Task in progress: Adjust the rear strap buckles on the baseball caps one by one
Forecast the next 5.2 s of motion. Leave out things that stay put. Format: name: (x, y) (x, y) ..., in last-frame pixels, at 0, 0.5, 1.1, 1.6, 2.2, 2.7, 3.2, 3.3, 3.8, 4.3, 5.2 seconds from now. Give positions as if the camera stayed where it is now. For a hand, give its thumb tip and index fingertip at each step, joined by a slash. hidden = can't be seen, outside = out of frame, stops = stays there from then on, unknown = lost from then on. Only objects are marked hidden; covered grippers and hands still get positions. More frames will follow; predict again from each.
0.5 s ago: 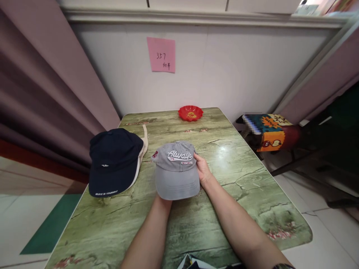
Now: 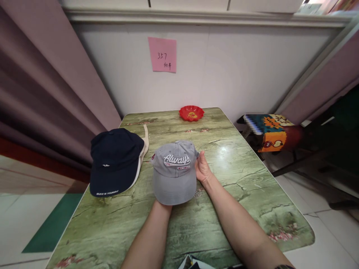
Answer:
gray baseball cap with Always lettering: (175, 171) (178, 167) (181, 166) (184, 170) (185, 169) (180, 173) (183, 173) (183, 173) (183, 171) (183, 168) (180, 167)
right hand: (197, 149)/(186, 150) (192, 152)/(187, 151) (195, 150)/(187, 150) (196, 152)/(190, 151) (196, 153)/(191, 151) (200, 154)/(193, 154) (200, 154)/(196, 152) (200, 154)/(196, 152) (199, 150)/(196, 149) (199, 147)/(196, 149) (192, 156)/(191, 149)

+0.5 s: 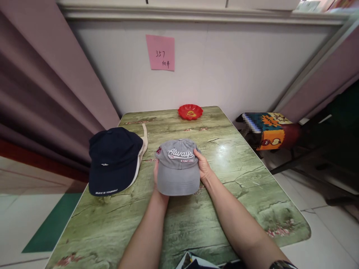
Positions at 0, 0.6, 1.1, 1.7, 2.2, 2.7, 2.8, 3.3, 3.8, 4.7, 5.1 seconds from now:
gray baseball cap with Always lettering: (177, 166) (180, 165) (183, 169) (184, 167) (179, 172) (182, 172) (182, 171) (182, 170) (182, 167) (179, 165) (178, 165)
left hand: (158, 154)/(175, 150) (163, 154)/(174, 147) (160, 157)/(168, 152) (162, 155)/(169, 151) (159, 157)/(160, 156) (139, 157)/(166, 153) (145, 154)/(166, 153) (161, 156)/(163, 153) (166, 151)/(169, 151) (166, 156)/(165, 149) (168, 171)/(164, 164)
right hand: (191, 151)/(186, 150) (194, 148)/(186, 149) (195, 150)/(188, 150) (195, 151)/(190, 150) (198, 152)/(192, 153) (199, 153)/(194, 151) (199, 152)/(195, 151) (197, 148)/(195, 148) (198, 146)/(195, 148) (191, 155)/(190, 148) (195, 181)/(194, 191)

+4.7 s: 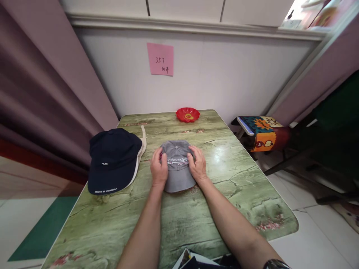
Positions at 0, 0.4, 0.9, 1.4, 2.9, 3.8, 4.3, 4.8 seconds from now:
gray baseball cap with Always lettering: (177, 165) (177, 164) (188, 146) (222, 131) (226, 149) stops
navy baseball cap: (114, 160) (114, 160) (114, 160) (114, 160) (114, 160) (114, 160) (119, 160) (109, 150)
left hand: (165, 155)/(164, 149) (167, 170)/(163, 163) (172, 174)/(170, 167) (172, 174)/(171, 169) (173, 176)/(173, 171) (165, 167)/(161, 159) (110, 142)/(104, 146) (95, 131)/(88, 136)
right hand: (189, 154)/(188, 148) (193, 179)/(191, 189) (201, 152)/(204, 155) (233, 142)/(236, 146) (237, 169)/(236, 177) (189, 159)/(190, 164) stops

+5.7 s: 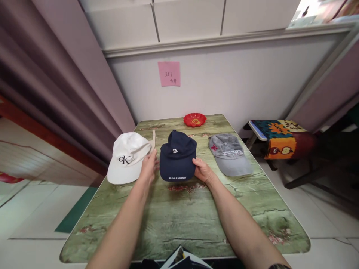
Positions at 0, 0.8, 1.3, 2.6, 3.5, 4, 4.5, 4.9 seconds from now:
navy baseball cap: (178, 155) (180, 158) (179, 151) (177, 156) (177, 173) (173, 166) (183, 163) (183, 163)
left hand: (158, 148)/(160, 153) (167, 162)/(171, 157) (171, 163)/(171, 159) (167, 164)/(168, 160) (151, 163)/(160, 155) (144, 148)/(156, 145) (170, 164)/(170, 160) (170, 169)/(172, 164)
right hand: (192, 160)/(188, 159) (195, 157)/(192, 152) (189, 162)/(187, 157) (187, 164)/(186, 158) (193, 167)/(187, 160) (190, 168)/(188, 160) (197, 158)/(195, 152) (198, 159)/(195, 148)

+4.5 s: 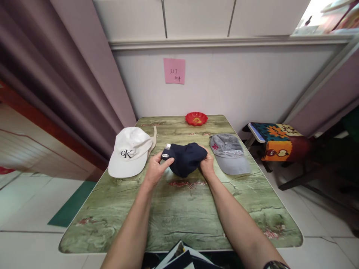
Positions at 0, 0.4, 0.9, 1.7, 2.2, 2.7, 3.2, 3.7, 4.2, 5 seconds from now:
left hand: (173, 159)/(173, 156) (172, 165)/(174, 160) (174, 165)/(174, 161) (177, 163)/(177, 163) (173, 160)/(174, 158) (177, 163)/(175, 156) (182, 167)/(182, 164) (182, 166)/(183, 161) stops
right hand: (198, 155)/(197, 149) (200, 156)/(197, 146) (179, 170)/(176, 162) (185, 160)/(186, 159) (189, 156)/(188, 161) (192, 161)/(189, 160) (181, 164)/(183, 162) (185, 159)/(186, 161) stops

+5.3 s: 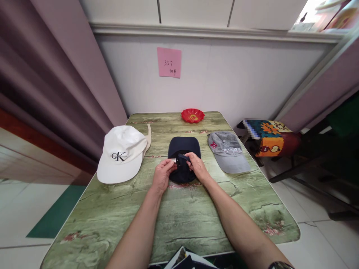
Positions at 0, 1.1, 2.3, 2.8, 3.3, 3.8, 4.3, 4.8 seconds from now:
right hand: (188, 157)/(183, 158) (184, 161)/(184, 164) (186, 162)/(185, 162) (185, 162)/(186, 164) (184, 163)/(185, 166) (188, 161)/(186, 162) (186, 163)/(186, 166) (183, 166)/(184, 165)

